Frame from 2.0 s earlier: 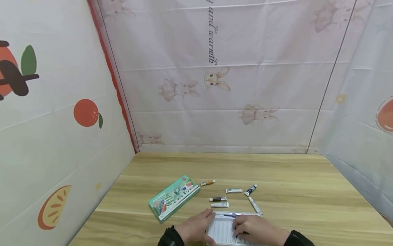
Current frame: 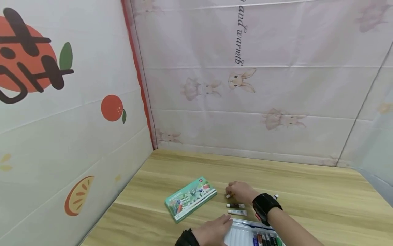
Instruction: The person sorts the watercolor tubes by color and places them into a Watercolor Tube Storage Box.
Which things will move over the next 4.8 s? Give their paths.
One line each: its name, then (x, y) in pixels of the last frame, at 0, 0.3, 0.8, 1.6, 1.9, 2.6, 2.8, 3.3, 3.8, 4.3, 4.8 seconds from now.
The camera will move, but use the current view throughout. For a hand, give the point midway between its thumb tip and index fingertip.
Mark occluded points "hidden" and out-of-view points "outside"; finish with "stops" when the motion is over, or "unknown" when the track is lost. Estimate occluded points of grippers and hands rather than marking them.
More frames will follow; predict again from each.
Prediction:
ochre paint tube: (230, 195) (231, 196) hidden hidden hidden hidden hidden (251, 242) stops
white paint tube: (277, 217) (277, 217) (277, 217) (277, 217) (277, 217) (277, 217) (277, 217) (275, 215) (274, 215) (272, 216) (267, 215)
right hand: (226, 194) (226, 197) (231, 208) (237, 233) (239, 239) outside outside (264, 215) (271, 215) (269, 214) (263, 214)

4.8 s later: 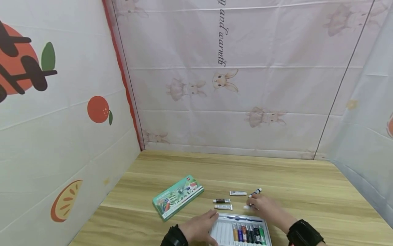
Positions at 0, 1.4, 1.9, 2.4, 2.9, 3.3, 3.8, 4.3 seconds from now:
white paint tube: (250, 207) (226, 240) (229, 235) stops
white paint tube: (238, 193) (238, 193) (238, 193) (238, 193) (238, 195) (237, 203) stops
right hand: (246, 207) (222, 238) (226, 236) (227, 219) (236, 199) (232, 206) stops

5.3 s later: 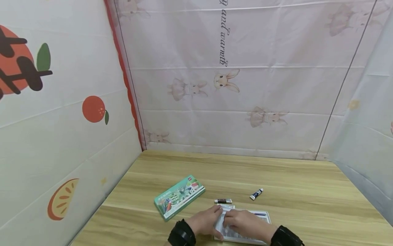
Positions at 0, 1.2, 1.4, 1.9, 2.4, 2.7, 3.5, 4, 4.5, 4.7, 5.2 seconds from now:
white paint tube: (227, 228) (235, 227) stops
white paint tube: (227, 206) (225, 206) (222, 206) (228, 204) (238, 207) (236, 213) (229, 224) stops
left hand: (221, 223) (223, 230) (223, 232) (224, 229) (224, 220) stops
right hand: (223, 227) (222, 208) (220, 206) (223, 206) (228, 209) (226, 213) (225, 225) (226, 228) (243, 199) (253, 194) (256, 197)

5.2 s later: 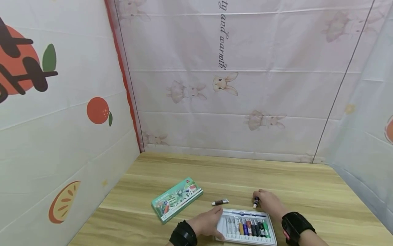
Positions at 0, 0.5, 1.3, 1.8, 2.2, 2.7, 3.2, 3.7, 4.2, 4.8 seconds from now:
dark blue paint tube: (256, 202) (254, 202) (241, 206) (228, 219) (222, 229) (225, 226) stops
dark brown paint tube: (220, 202) (220, 202) (220, 202) (220, 202) (220, 202) (220, 202) (218, 202) (216, 203) (220, 205) (219, 219)
right hand: (254, 200) (250, 202) (236, 208) (222, 221) (217, 229) (219, 229) (219, 207) (212, 203) (215, 206) (214, 221)

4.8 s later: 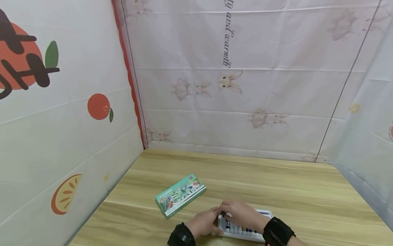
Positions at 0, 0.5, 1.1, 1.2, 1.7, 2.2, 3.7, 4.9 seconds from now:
white paint tube tray: (247, 224) (247, 224) (247, 223) (247, 223) (246, 221) (245, 214) stops
dark brown paint tube: (222, 215) (223, 223) (224, 222) (224, 222) (224, 217) (223, 212) stops
left hand: (222, 220) (222, 223) (221, 220) (221, 220) (233, 229) (239, 228) (239, 223) (238, 222)
right hand: (217, 216) (219, 224) (221, 225) (221, 227) (247, 231) (240, 224) stops

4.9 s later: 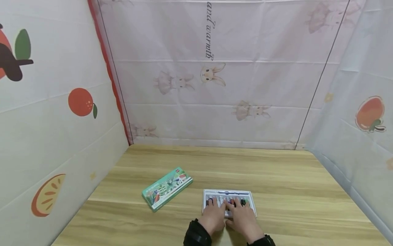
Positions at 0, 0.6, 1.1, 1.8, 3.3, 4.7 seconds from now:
green watercolor box sleeve: (167, 189) (167, 189) (171, 188) (195, 201) (199, 201) (208, 196)
white paint tube tray: (229, 204) (229, 205) (230, 206) (244, 201) (246, 203) (237, 199)
left hand: (222, 211) (222, 214) (163, 193) (175, 206) (177, 206) (186, 203)
right hand: (222, 212) (223, 212) (238, 207) (256, 205) (264, 199) (256, 194)

